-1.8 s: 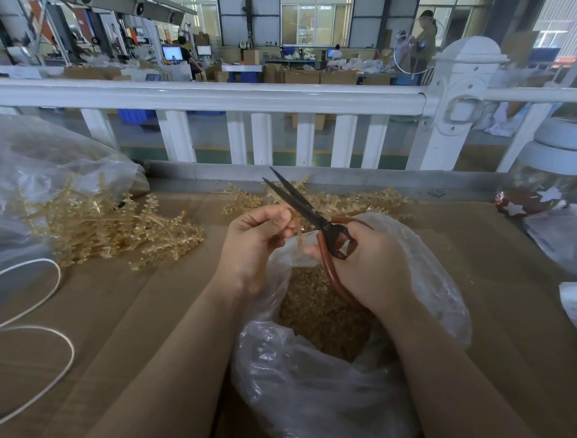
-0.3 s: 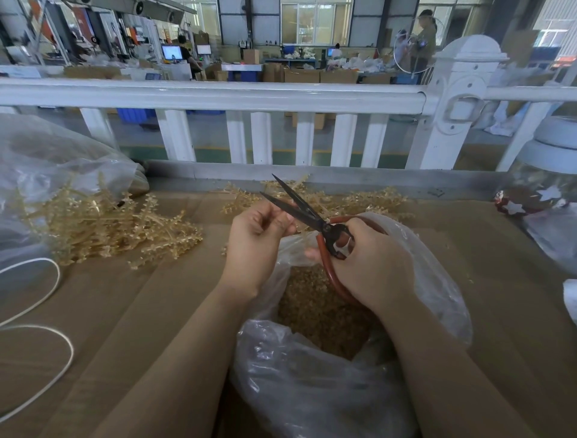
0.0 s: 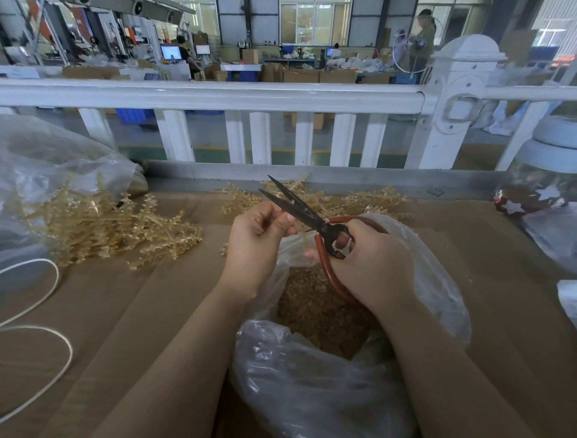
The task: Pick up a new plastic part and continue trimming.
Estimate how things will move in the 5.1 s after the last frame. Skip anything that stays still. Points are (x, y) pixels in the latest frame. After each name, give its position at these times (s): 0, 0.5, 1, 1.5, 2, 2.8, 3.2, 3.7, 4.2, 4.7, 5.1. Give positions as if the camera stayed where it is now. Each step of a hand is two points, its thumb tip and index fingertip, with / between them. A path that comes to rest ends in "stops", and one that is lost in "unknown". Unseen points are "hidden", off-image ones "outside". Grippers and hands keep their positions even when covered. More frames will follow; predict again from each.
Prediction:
red-handled scissors: (325, 228) (323, 228) (323, 228) (334, 214) (351, 206) (377, 196) (377, 197) (347, 198) (345, 201) (359, 197) (370, 195)
gold plastic sprig: (298, 208) (296, 208) (297, 208) (297, 218) (301, 218) (323, 224) (316, 212) (302, 201) (291, 208) (305, 204) (316, 220)
left hand: (284, 214)/(290, 225) (287, 214)/(295, 217) (287, 213)/(296, 218) (265, 204)/(275, 205) (276, 202)/(283, 205) (319, 241)/(316, 229) (311, 232)/(315, 223) (302, 220)/(305, 208) (312, 227)/(308, 216) (314, 233)/(307, 223) (288, 198)/(282, 180)
right hand: (311, 241)/(341, 250) (304, 246)/(329, 245) (305, 244)/(325, 243) (323, 226)/(336, 246) (326, 221)/(339, 236) (346, 221)/(346, 211) (343, 221)/(344, 211) (320, 231)/(328, 211) (317, 228)/(322, 205) (327, 223)/(330, 213) (344, 221)/(337, 226)

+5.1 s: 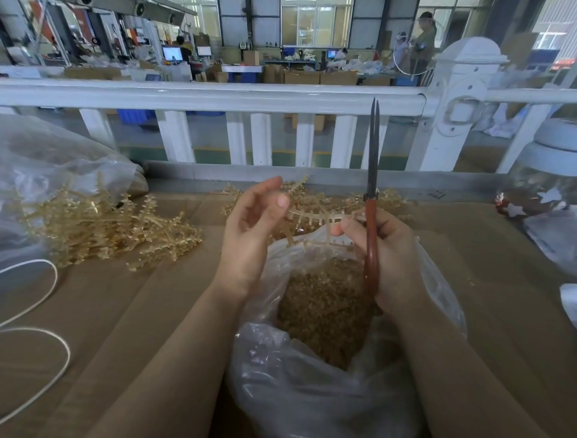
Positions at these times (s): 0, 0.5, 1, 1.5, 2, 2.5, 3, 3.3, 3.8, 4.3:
red-handled scissors: (371, 197) (377, 194) (373, 194) (321, 230) stops
gold plastic sprig: (317, 222) (311, 215) (272, 198) (267, 197) (265, 193) (263, 191) (264, 192) (268, 190) (282, 190) (281, 194)
left hand: (289, 200)/(283, 181) (300, 215)/(309, 229) (259, 194)/(271, 197) (283, 210)/(283, 208) (283, 213)/(287, 206) (283, 211)/(288, 208) (281, 213)/(286, 212) (280, 213)/(286, 210) (280, 217)/(289, 213) (283, 217)/(293, 217)
right hand: (346, 223)/(338, 228) (349, 211)/(347, 214) (345, 210)/(349, 223) (298, 253)/(319, 244) (304, 250)/(331, 243) (300, 252)/(328, 246) (301, 247)/(334, 250) (300, 250)/(327, 247) (305, 247)/(331, 242) (309, 247)/(332, 250)

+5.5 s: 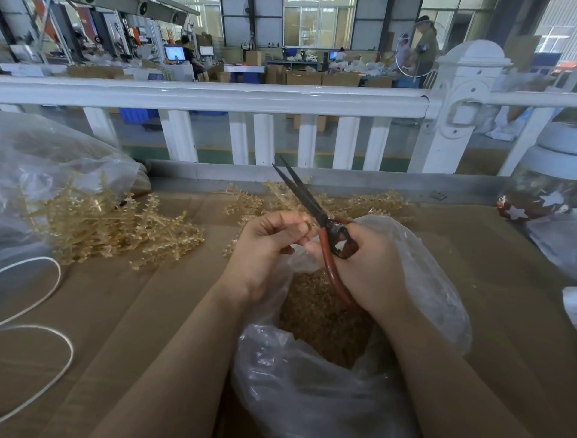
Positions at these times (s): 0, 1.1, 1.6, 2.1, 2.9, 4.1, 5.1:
gold plastic sprig: (308, 224) (303, 192) (297, 198) (296, 196) (307, 210) (304, 224) (313, 213)
left hand: (308, 229)/(311, 229) (293, 211)/(302, 223) (283, 208)/(299, 209) (283, 207)/(295, 214) (299, 221)/(308, 234) (288, 216)/(290, 223) (290, 218)/(293, 223)
right hand: (308, 242)/(321, 246) (315, 236)/(339, 238) (305, 251)/(337, 247) (307, 247)/(336, 250) (310, 238)/(323, 249) (302, 252)/(330, 238) (306, 252)/(333, 245)

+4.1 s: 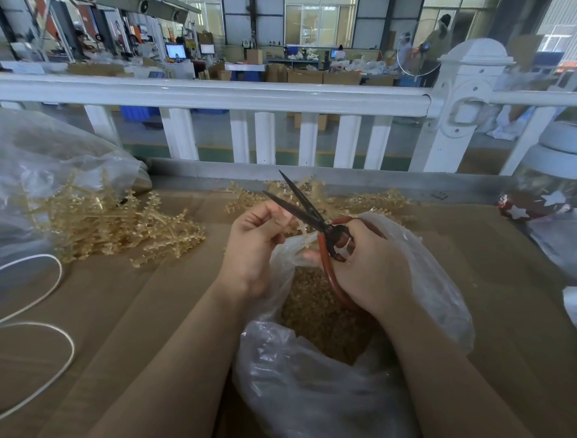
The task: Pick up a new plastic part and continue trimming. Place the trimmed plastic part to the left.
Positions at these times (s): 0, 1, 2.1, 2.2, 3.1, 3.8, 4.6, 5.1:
gold plastic sprig: (305, 222) (315, 211) (319, 211) (319, 209) (320, 209) (321, 209) (318, 210) (212, 179)
left hand: (289, 214)/(291, 221) (291, 216)/(294, 221) (289, 215)/(301, 214) (290, 216)/(302, 214) (285, 201)/(303, 215) (285, 207)/(307, 217) (279, 205)/(298, 220) (166, 200)/(185, 197)
right hand: (304, 251)/(331, 237) (307, 250)/(334, 243) (310, 245)/(333, 237) (312, 245)/(333, 238) (307, 251)/(331, 249) (307, 260)/(332, 256) (306, 258)/(326, 245) (306, 253)/(326, 241)

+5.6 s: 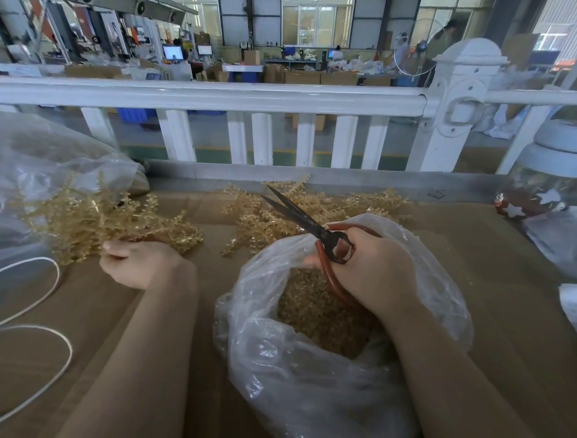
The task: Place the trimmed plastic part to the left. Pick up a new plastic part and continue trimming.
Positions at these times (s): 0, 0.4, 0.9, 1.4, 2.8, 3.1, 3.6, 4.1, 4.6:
red-handled scissors: (325, 238) (326, 235) (326, 237) (330, 231) (358, 201) (359, 200) (338, 214) (326, 230) (322, 233)
gold plastic sprig: (122, 226) (121, 232) (130, 252) stops
gold plastic sprig: (257, 228) (257, 228) (257, 228) (262, 227) (304, 211) (308, 217) (268, 191) (247, 192) (247, 189)
left hand: (106, 247)/(117, 239) (117, 223)/(83, 231) (250, 224)/(258, 214) (250, 234)/(255, 229) (300, 227)/(308, 225) (320, 256)/(325, 258) (287, 210)/(293, 205) (281, 208)/(286, 212) (277, 211)/(284, 207)
right hand: (308, 251)/(327, 246) (320, 246)/(329, 242) (312, 248)/(333, 250) (324, 241)/(341, 239) (334, 223)/(332, 236) (333, 219)/(331, 230) (315, 231)/(329, 238) (307, 250)/(325, 241) (300, 257)/(325, 238)

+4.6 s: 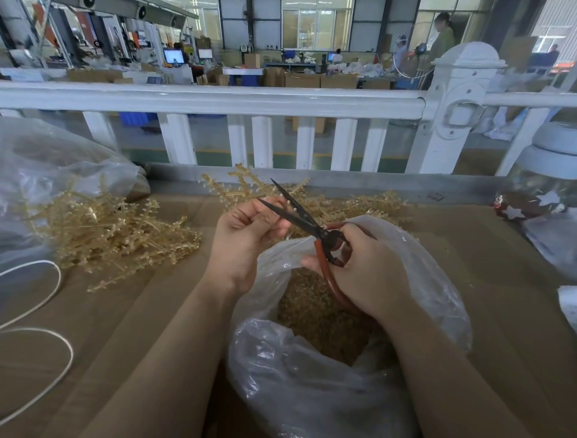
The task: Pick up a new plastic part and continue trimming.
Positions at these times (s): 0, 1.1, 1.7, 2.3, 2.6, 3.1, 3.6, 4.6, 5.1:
red-handled scissors: (323, 235) (324, 234) (324, 232) (324, 232) (324, 232) (327, 227) (338, 211) (339, 213) (332, 215)
gold plastic sprig: (248, 191) (253, 192) (257, 192) (259, 196) (257, 198) (261, 199) (299, 224) (290, 229) (294, 230)
left hand: (278, 213)/(285, 208) (283, 215)/(289, 214) (290, 219)/(293, 219) (295, 224)/(299, 223) (296, 225)/(300, 223) (290, 217)/(295, 215) (318, 233)/(320, 245) (298, 221)/(295, 219) (302, 217)/(303, 219)
right hand: (301, 258)/(326, 240) (305, 253)/(332, 248) (307, 248)/(330, 243) (303, 251)/(325, 243) (303, 254)/(328, 245) (306, 248)/(322, 246) (320, 233)/(322, 240) (319, 234)/(321, 240) (314, 237)/(319, 241)

